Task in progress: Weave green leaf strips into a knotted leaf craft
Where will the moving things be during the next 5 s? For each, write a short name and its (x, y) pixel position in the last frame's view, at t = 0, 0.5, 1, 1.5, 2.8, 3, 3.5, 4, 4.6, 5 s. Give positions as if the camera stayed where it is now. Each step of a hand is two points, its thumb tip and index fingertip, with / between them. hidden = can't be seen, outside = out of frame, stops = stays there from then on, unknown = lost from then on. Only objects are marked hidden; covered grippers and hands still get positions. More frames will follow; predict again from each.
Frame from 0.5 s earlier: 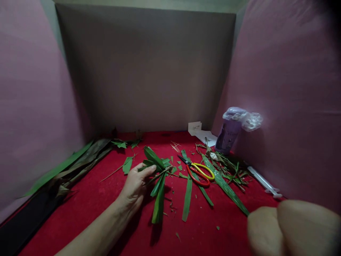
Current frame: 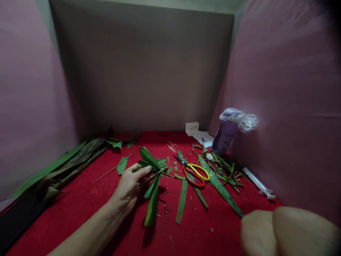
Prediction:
green leafy sprig: (157, 173) (158, 175) (166, 190) stops
left hand: (154, 168)/(147, 168) (157, 169)/(154, 168) (166, 182)/(166, 181) (167, 187)/(165, 185) (166, 185)/(160, 186) (167, 185)/(159, 187) (167, 184)/(159, 188) (165, 184)/(160, 179) (163, 184)/(158, 179) (165, 183)/(159, 173)

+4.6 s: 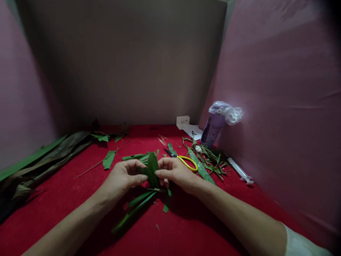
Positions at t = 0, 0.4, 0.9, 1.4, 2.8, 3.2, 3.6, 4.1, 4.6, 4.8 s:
left hand: (150, 177)/(144, 172) (152, 176)/(146, 166) (152, 177)/(143, 169) (150, 174)/(142, 170) (144, 184)/(153, 195) (154, 185)/(159, 183) (151, 184)/(150, 180) (152, 179)/(151, 180) (149, 175)/(146, 178) (151, 175)/(148, 177)

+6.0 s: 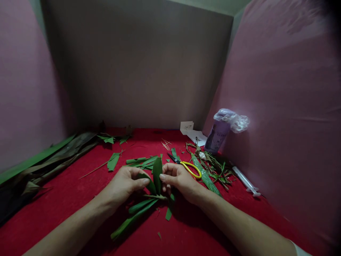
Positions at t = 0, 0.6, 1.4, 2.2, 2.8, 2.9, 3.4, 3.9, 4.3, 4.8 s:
left hand: (153, 181)/(150, 184) (154, 180)/(152, 172) (151, 178)/(145, 168) (150, 176)/(148, 172) (151, 174)/(146, 175) (152, 174)/(147, 174) (154, 180)/(152, 177) (156, 179)/(154, 179) (155, 177)/(151, 178) (154, 178)/(150, 179)

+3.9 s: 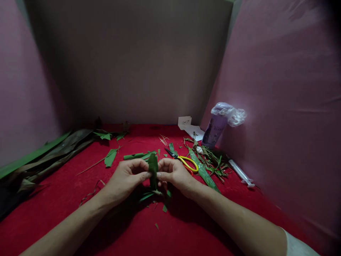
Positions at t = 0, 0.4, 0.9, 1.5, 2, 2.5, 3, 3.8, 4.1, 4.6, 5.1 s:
left hand: (153, 174)/(151, 174) (152, 172)/(147, 173) (151, 173)/(147, 174) (148, 169)/(143, 170) (149, 171)/(143, 172) (150, 172)/(145, 173) (151, 172)/(143, 162) (152, 175)/(147, 176) stops
right hand: (154, 177)/(158, 172) (155, 177)/(156, 172) (153, 178)/(156, 169) (154, 182)/(154, 178) (154, 185)/(157, 182) (151, 183)/(154, 173) (150, 183)/(158, 177) (150, 178)/(156, 176) (150, 177)/(156, 176) (151, 175)/(150, 174) (153, 168)/(152, 170)

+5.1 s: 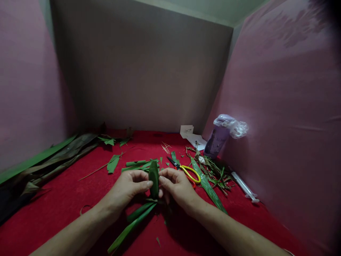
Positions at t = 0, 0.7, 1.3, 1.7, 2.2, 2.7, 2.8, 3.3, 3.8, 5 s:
right hand: (157, 177)/(156, 179) (159, 181)/(159, 185) (158, 181)/(159, 186) (159, 180)/(160, 182) (157, 181)/(158, 182) (160, 181)/(160, 186) (160, 181)/(161, 186) (159, 181)/(160, 186) (158, 180)/(160, 179) (162, 173)/(158, 176)

